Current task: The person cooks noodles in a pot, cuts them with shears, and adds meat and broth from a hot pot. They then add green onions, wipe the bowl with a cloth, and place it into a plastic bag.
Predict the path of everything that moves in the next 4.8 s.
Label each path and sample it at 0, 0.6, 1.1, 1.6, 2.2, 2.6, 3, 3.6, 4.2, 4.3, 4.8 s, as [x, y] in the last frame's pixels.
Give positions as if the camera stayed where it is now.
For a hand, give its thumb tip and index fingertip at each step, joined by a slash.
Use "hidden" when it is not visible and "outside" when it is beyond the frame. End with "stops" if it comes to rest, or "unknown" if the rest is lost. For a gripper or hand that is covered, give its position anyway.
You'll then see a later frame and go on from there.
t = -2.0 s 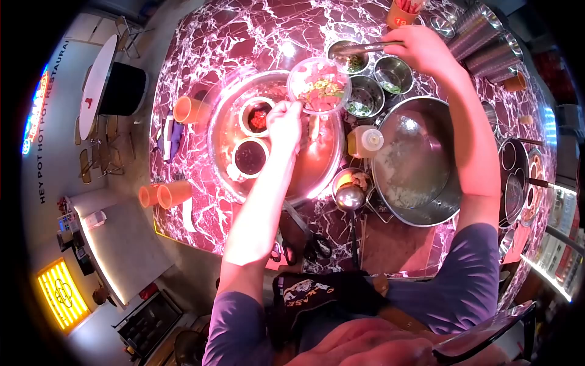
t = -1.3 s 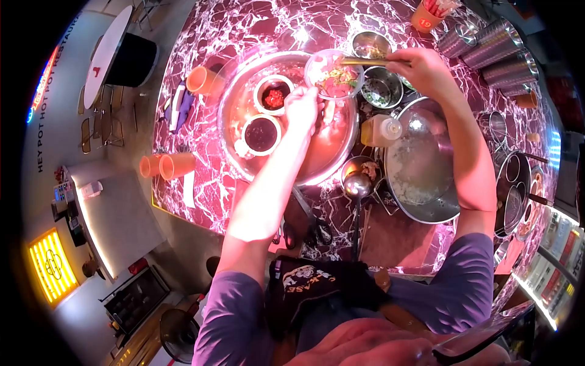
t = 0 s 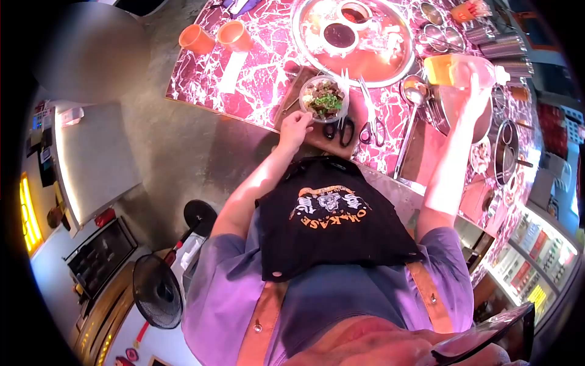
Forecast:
squeeze bottle of yellow oil: [462, 71] [349, 109] [333, 110] [383, 105] [433, 63] stops
steel ladle: [410, 119] [410, 119] [410, 119] [410, 119] [410, 119] [412, 116] [430, 102] [414, 69] [406, 47] [404, 36] [381, 20]
left hand: [308, 112]/[311, 119] [235, 182]/[237, 186] [244, 194]/[244, 196] [232, 179]/[234, 180] [253, 188]/[253, 188] [240, 165]/[241, 167] [232, 161]/[233, 163] [248, 180]/[249, 182] [244, 170]/[246, 170] [243, 168]/[244, 169] [264, 140]/[266, 141]
right hand: [472, 72]/[476, 65] [356, 112]/[360, 107] [344, 119]/[352, 111] [383, 100]/[390, 85] [435, 65]/[452, 68] [399, 137]/[404, 136] [418, 122]/[418, 114] [416, 69]/[407, 66] [404, 47]/[397, 44] [402, 35]/[395, 34] [371, 20]/[370, 19]

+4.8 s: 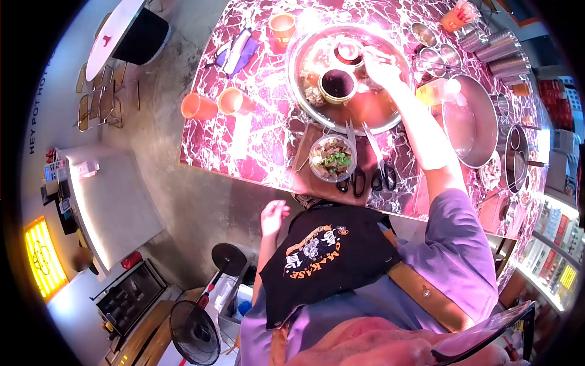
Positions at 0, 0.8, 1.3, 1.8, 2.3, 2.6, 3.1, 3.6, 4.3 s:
clear plastic takeaway bowl: [333, 158] [333, 158] [334, 128] [332, 101] [333, 86] [345, 78] [357, 96] [374, 122] [329, 165]
steel ladle: [375, 57] [373, 64] [374, 62] [377, 61] [389, 60] [391, 65] [410, 97] [407, 141] [465, 134]
left hand: [282, 202]/[284, 202] [316, 171]/[316, 176] [313, 141]/[315, 144] [311, 114]/[313, 118] [317, 97]/[318, 102] [327, 85]/[329, 89] [338, 105]/[340, 109] [353, 129]/[354, 134] [318, 183]/[319, 184]
right hand: [366, 62]/[364, 60] [369, 60]/[364, 60] [380, 60]/[372, 59] [383, 59]/[376, 57] [398, 58]/[391, 55] [415, 66]/[404, 64] [430, 116]/[421, 107] [423, 174]/[420, 167] [472, 135]/[471, 133]

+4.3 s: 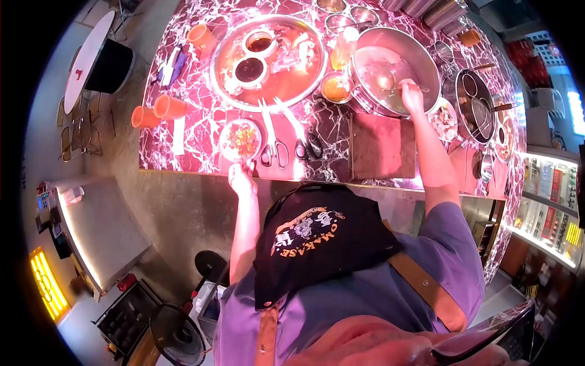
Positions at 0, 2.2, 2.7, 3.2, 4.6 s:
clear plastic takeaway bowl: [240, 140] [240, 156] stops
steel ladle: [399, 86] [360, 123] stops
clear plastic bowl lid: hidden hidden hidden [205, 344] [254, 141]

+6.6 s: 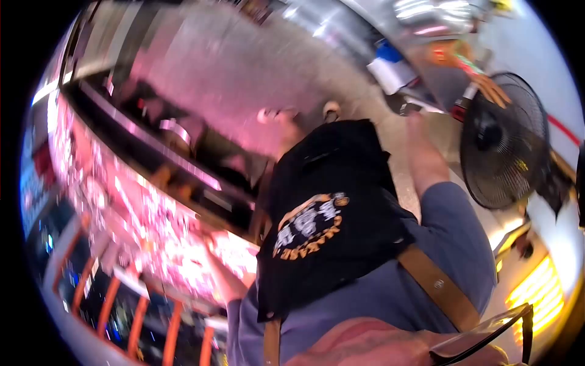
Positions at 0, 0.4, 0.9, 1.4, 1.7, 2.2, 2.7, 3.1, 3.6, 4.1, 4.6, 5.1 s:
white plastic bag: hidden hidden [415, 106] [420, 115] [303, 149] [217, 201] [240, 243] [253, 229] [227, 222] [226, 223] [244, 236] [252, 238]
left hand: [197, 243]/[190, 242] [308, 211]/[306, 208] [304, 216]/[302, 213] [295, 215]/[294, 213] [282, 177]/[293, 173] [212, 238]/[208, 230] [232, 261]/[232, 257] [276, 250]/[280, 249] [234, 257]/[229, 254] [236, 276]/[227, 274] [261, 263]/[260, 259] [269, 262]/[263, 263]
right hand: [410, 111]/[408, 112] [422, 97]/[419, 94] [426, 100]/[422, 99] [416, 123]/[419, 121] [320, 155]/[315, 153] [207, 213]/[202, 204] [233, 262]/[231, 259] [219, 247]/[222, 249] [210, 235]/[210, 239] [213, 234]/[216, 233] [233, 250]/[226, 249] [197, 250]/[195, 244]

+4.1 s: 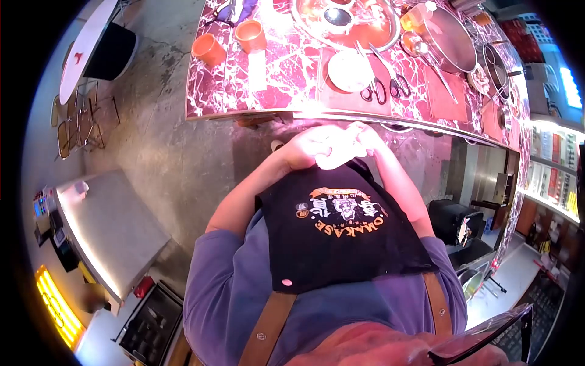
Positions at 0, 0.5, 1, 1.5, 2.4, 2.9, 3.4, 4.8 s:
clear plastic takeaway bowl: [350, 71] [350, 71] [350, 72] [328, 53] [291, 93] [285, 101] [285, 101] hidden
clear plastic bowl lid: [350, 69] [350, 69] [350, 70] [328, 49] [290, 93] [283, 103] [283, 103] hidden
white plastic bag: [341, 148] [303, 115] [295, 122] [295, 86] [290, 96] [284, 103] [284, 103] [282, 92]
left hand: [323, 145]/[334, 133] [271, 113]/[273, 111] [263, 124]/[267, 110] [278, 91]/[280, 76] [265, 97]/[258, 85] [285, 171]/[283, 174] [255, 117]/[248, 123] [245, 75]/[248, 75]
right hand: [350, 130]/[346, 127] [320, 120]/[324, 106] [361, 84]/[362, 83] [342, 60]/[338, 53] [362, 43]/[358, 41] outside outside [258, 80]/[260, 81]

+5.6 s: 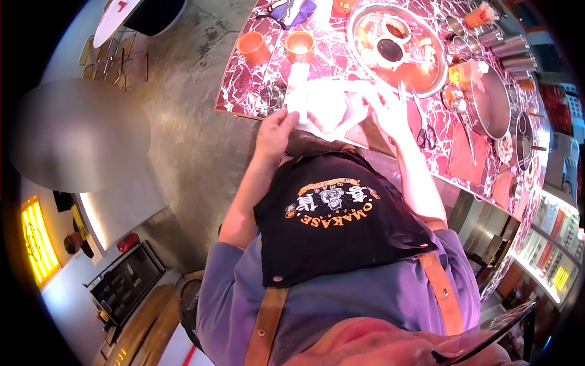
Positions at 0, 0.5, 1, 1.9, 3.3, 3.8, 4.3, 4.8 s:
white plastic bag: [331, 108] [328, 104] [323, 111] [332, 120] [323, 110] stops
left hand: [298, 116]/[302, 115] [290, 111]/[288, 107] [321, 93]/[326, 89] [323, 105]/[328, 101] [295, 104]/[296, 106] [277, 111]/[284, 116] [305, 104]/[306, 101] [284, 115]/[285, 118]
right hand: [367, 97]/[365, 96] [375, 97]/[380, 76] [327, 100]/[314, 83] [329, 89]/[327, 104] [341, 82]/[345, 91] [356, 85]/[355, 90] [328, 100]/[321, 92] [340, 101]/[340, 103]

